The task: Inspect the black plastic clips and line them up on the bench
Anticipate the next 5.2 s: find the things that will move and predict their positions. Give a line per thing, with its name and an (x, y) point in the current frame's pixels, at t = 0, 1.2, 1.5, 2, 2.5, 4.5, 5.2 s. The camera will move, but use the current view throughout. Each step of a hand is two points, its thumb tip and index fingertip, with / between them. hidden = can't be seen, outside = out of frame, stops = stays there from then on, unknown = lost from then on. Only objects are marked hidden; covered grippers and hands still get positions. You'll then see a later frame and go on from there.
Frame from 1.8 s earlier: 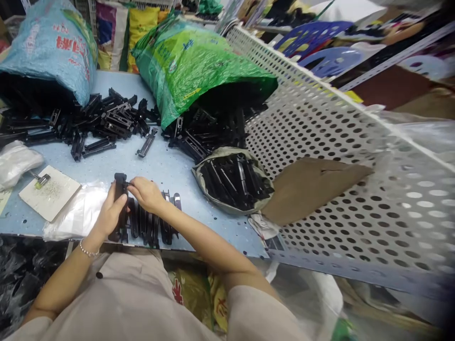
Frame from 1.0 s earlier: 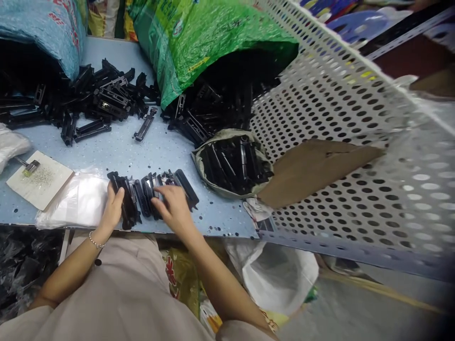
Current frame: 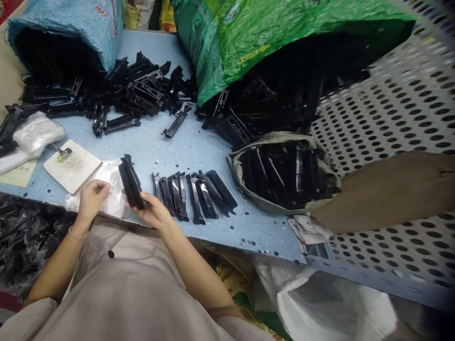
black plastic clip pair: (132, 182) (130, 205) (125, 204) hidden hidden hidden hidden
black plastic clip pair: (178, 196) (178, 196) (178, 196) (178, 196) (178, 196) (156, 194) (151, 193)
small clear plastic bag: (107, 185) (113, 184) (117, 194) hidden hidden hidden hidden
left hand: (110, 185)/(109, 188) (106, 189)/(112, 177) (111, 207)/(124, 190) (34, 257)/(41, 247) (49, 216)/(49, 214) unknown
right hand: (138, 193)/(131, 194) (148, 212)/(130, 221) (133, 203)/(123, 214) (139, 210)/(134, 197) (166, 207)/(168, 194) (158, 199)/(150, 191) (152, 206)/(149, 206)

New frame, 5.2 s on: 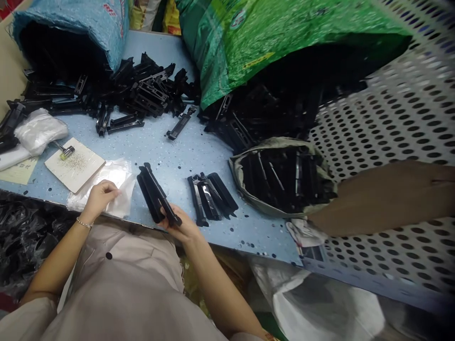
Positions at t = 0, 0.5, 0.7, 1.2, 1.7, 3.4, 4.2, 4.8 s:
black plastic clip pair: (155, 194) (147, 186) (142, 197) (136, 181) (137, 184) hidden hidden hidden
black plastic clip pair: (203, 199) (203, 199) (203, 199) (203, 199) (203, 199) (194, 198) (146, 179) (137, 206)
left hand: (120, 190)/(118, 194) (111, 192)/(116, 189) (114, 193)/(120, 180) (117, 196)/(107, 187) (115, 197)/(117, 194) (68, 221)/(70, 218) (117, 188)/(111, 190) (116, 198)/(124, 176)
right hand: (156, 207)/(152, 207) (148, 200)/(146, 199) (152, 212)/(144, 211) (135, 193)/(133, 193) (136, 198)/(135, 198) (194, 208)/(194, 204) (142, 189)/(140, 188) (139, 213)/(137, 215)

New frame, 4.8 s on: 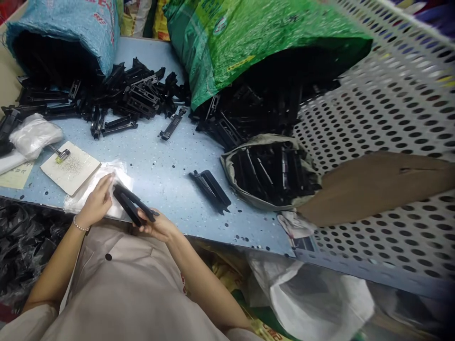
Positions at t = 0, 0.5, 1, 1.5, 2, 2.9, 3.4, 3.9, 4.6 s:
black plastic clip pair: (212, 190) (212, 190) (190, 187) (185, 193) (142, 189) (121, 196) hidden hidden hidden
black plastic clip: (172, 124) (172, 124) (172, 124) (172, 124) (172, 124) (172, 124) (172, 124) (172, 124) (162, 136)
small clear plastic bag: hidden (104, 190) (104, 190) (111, 187) (111, 188) (117, 190) hidden hidden hidden
left hand: (113, 198)/(120, 176) (28, 247)/(36, 242) unknown
right hand: (136, 212)/(135, 214) (182, 189)/(179, 182) (198, 187)/(190, 181) (184, 200)/(187, 197) (146, 198)/(137, 194) (132, 204)/(133, 206) (117, 215)/(112, 213) (125, 213)/(121, 212) (168, 141)/(165, 134)

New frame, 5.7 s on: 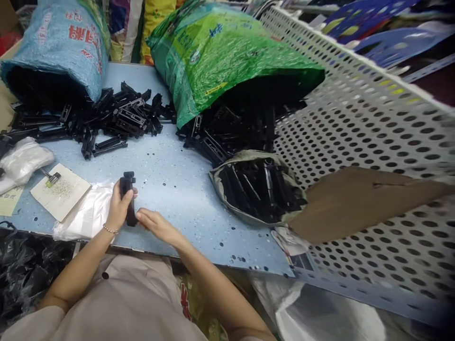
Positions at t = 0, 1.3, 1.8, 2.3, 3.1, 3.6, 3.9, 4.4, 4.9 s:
black plastic clip: (129, 198) (189, 230) stops
black plastic clip: (109, 146) (123, 199) (135, 209) (163, 233) stops
black plastic clip pair: hidden hidden hidden (141, 147) (125, 195) (144, 222) (140, 221) stops
black plastic clip pair: hidden hidden hidden hidden hidden (140, 129) (131, 169) (130, 202) (127, 197)
left hand: (132, 189)/(129, 183) (127, 192)/(125, 177) (134, 204)/(132, 195) (129, 186)/(128, 177) (123, 178)/(127, 177) (139, 202)/(140, 197) (120, 175)/(130, 172) (138, 197)/(132, 181) (128, 193)/(124, 196)
right hand: (139, 208)/(142, 221) (132, 186)/(134, 188) (135, 149)/(135, 141) (145, 153)/(140, 159) (130, 217)/(136, 218) (132, 143)/(134, 136) (143, 172)/(138, 183) (141, 179)/(141, 194) (151, 165)/(147, 167)

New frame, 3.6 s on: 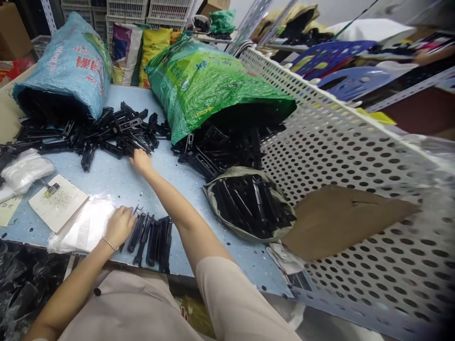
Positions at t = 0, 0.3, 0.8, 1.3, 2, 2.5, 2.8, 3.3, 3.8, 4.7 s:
black plastic clip pair: (139, 234) (151, 225) stops
black plastic clip pair: (136, 145) (128, 182) (124, 211) (122, 208) (141, 221) stops
black plastic clip pair: hidden (146, 150) (146, 150) (146, 150) (134, 200) (130, 231) (130, 233) (129, 228) (127, 221) (136, 218)
left hand: (135, 215)/(136, 209) (117, 187)/(127, 184) (134, 209)/(128, 193) (124, 205)/(121, 208) (132, 198)/(137, 194) unknown
right hand: (130, 156)/(132, 150) (139, 184)/(134, 195) (137, 191)/(137, 206) (147, 179)/(144, 180) (146, 202)/(140, 215) (137, 206)/(134, 203) (135, 199)/(136, 205) (139, 246)/(137, 251) (161, 219)/(162, 206) (138, 233)/(132, 229)

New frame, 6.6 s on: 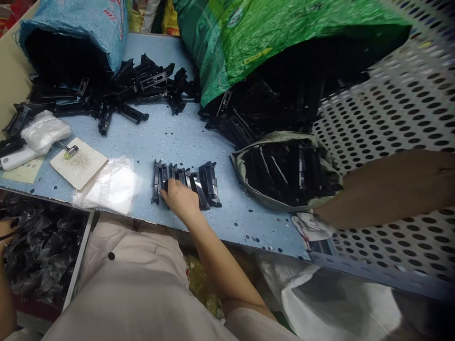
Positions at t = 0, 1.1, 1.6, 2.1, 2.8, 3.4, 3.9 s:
black plastic clip pair: (178, 177) (178, 177) (178, 177) (177, 185) (145, 184) (153, 193) (103, 209)
black plastic clip pair: (161, 181) (150, 180) (114, 196) hidden hidden hidden hidden
small clear plastic bag: hidden hidden hidden (110, 186) (112, 183) (115, 185) (101, 203)
left hand: (29, 216)/(19, 223) (110, 190)/(115, 189) (121, 230)/(135, 209) (36, 214)/(25, 217) (124, 191)/(120, 193) (108, 190)/(120, 180) (97, 231)/(111, 221)
right hand: (163, 190)/(170, 187) (149, 195)/(147, 192) (120, 215)/(117, 212) (180, 194)/(185, 190) (145, 200)/(143, 198) (150, 207)/(144, 207) (123, 217)/(116, 210)

